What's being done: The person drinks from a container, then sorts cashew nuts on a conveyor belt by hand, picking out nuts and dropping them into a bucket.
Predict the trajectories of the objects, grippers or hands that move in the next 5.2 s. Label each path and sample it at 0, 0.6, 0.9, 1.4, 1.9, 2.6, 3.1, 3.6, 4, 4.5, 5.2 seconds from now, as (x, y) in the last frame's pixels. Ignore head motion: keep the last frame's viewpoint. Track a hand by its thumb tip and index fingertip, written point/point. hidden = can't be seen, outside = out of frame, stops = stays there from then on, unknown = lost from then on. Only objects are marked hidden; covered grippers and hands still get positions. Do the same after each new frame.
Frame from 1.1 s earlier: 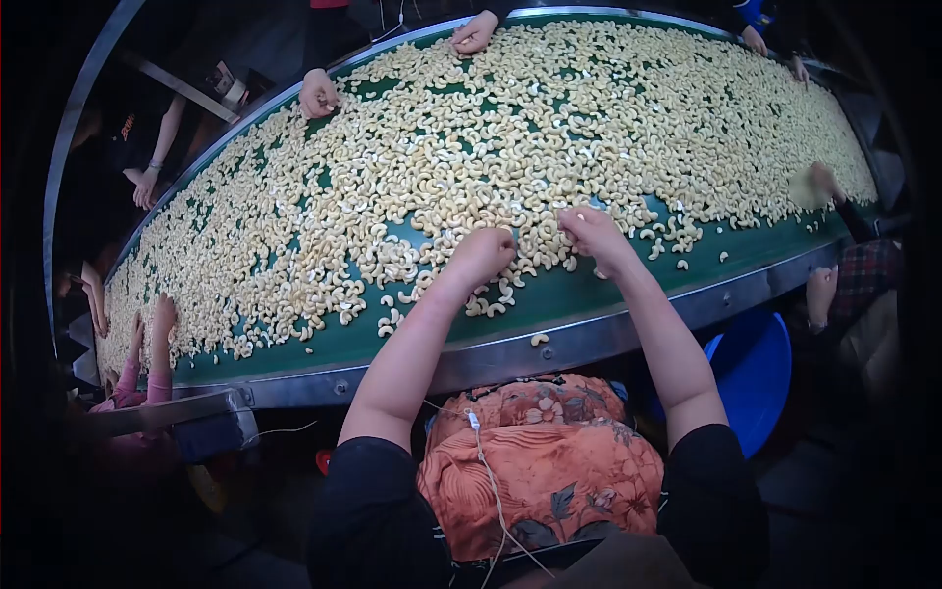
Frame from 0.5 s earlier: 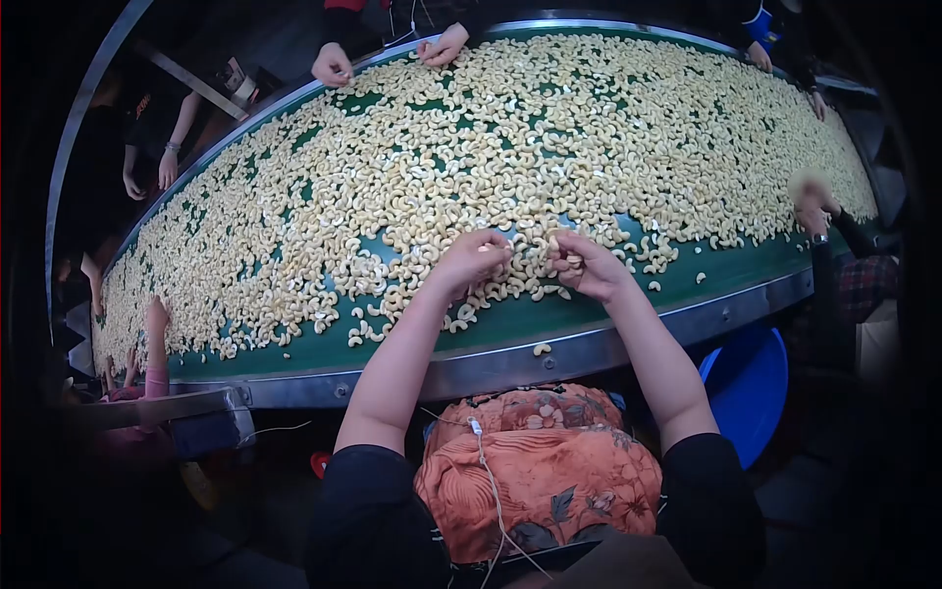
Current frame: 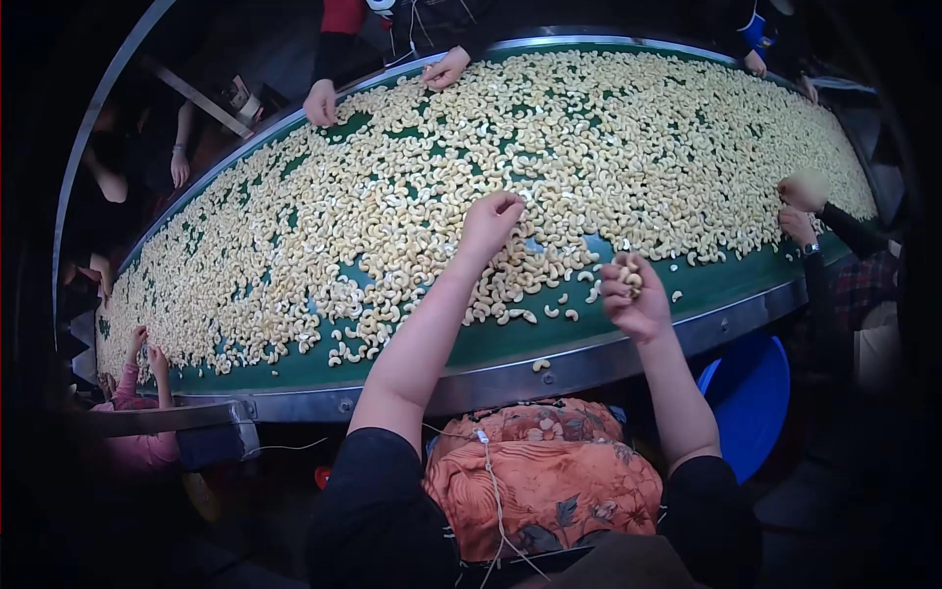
handful of cashew nuts: (630, 277) (731, 399) hidden hidden hidden hidden hidden hidden hidden hidden hidden
small bunch of cashew nuts: hidden hidden hidden hidden hidden hidden (702, 201) hidden hidden hidden (791, 178)
small bunch of cashew nuts: hidden hidden hidden (585, 195) (600, 189) (620, 181) (650, 170) (676, 160) (718, 198) (733, 215) (748, 172)
left hand: (521, 207)/(520, 207) (540, 196)/(539, 191) (558, 194)/(559, 191) (597, 177)/(594, 177) (626, 191)/(621, 192) (629, 165)/(627, 166) (645, 140)/(640, 138) (681, 142)/(678, 145) (721, 182)/(719, 189) (733, 194)/(733, 204) (743, 154)/(735, 151)
right hand: (635, 252)/(624, 258) (749, 380)/(745, 382) (785, 337)/(786, 334) (661, 248)/(666, 219) (666, 184)/(665, 183) (638, 163)/(638, 163) (708, 195)/(705, 199) (730, 178)/(728, 181) (726, 198)/(727, 196) (766, 174)/(764, 177) (790, 161)/(789, 172)

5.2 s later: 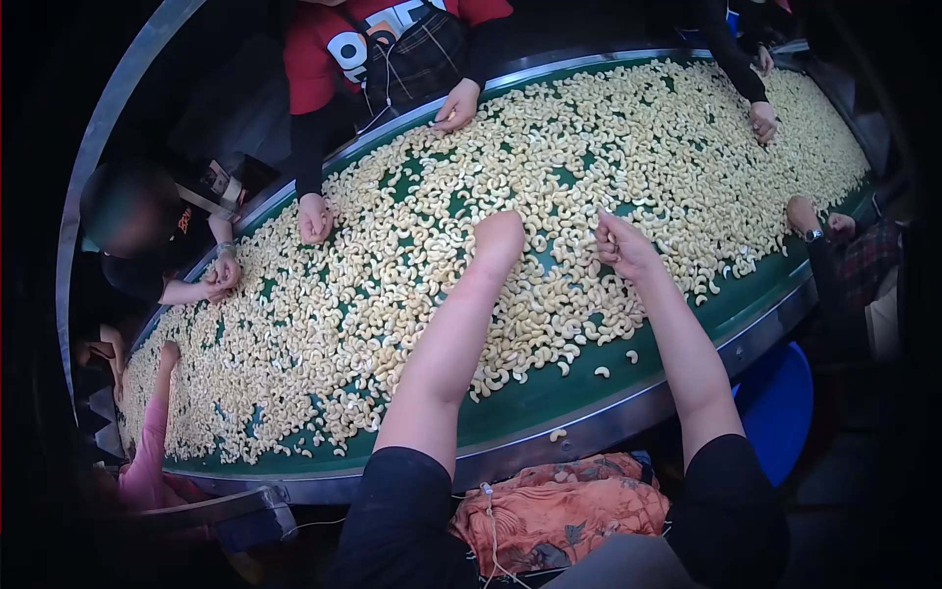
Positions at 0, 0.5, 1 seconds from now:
small bunch of cashew nuts: (461, 292) (493, 237) hidden
left hand: (520, 233)/(510, 232) (494, 210)/(495, 224) (575, 223)/(573, 222)
right hand: (602, 212)/(604, 231) (525, 225)/(526, 222) (623, 215)/(623, 218)

